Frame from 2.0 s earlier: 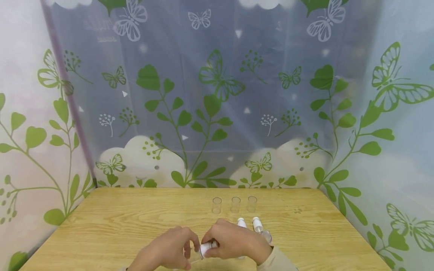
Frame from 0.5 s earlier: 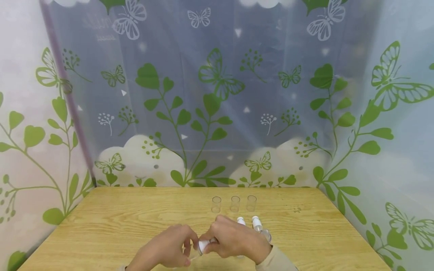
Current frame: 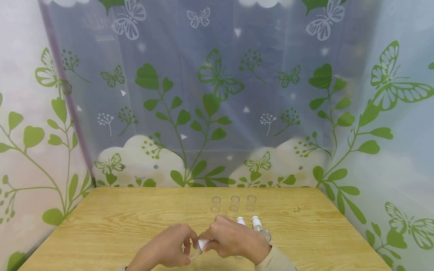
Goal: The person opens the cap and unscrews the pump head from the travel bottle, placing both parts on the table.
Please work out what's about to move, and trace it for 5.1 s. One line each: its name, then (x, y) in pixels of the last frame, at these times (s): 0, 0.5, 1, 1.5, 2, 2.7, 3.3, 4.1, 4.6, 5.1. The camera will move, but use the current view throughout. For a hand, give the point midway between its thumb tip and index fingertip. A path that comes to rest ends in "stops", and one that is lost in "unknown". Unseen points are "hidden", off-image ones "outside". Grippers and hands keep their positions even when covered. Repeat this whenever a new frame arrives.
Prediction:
right hand: (203, 243) (200, 241) (199, 233) (200, 235) (201, 235) (200, 229) (199, 234) stops

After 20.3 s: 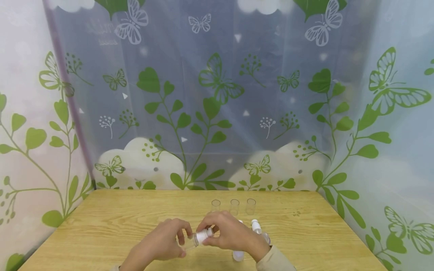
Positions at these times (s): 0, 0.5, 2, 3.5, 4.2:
white pump head: (203, 236) (205, 235) (204, 234) (216, 215) (215, 211)
right hand: (200, 232) (199, 232) (199, 231) (210, 213) (208, 208)

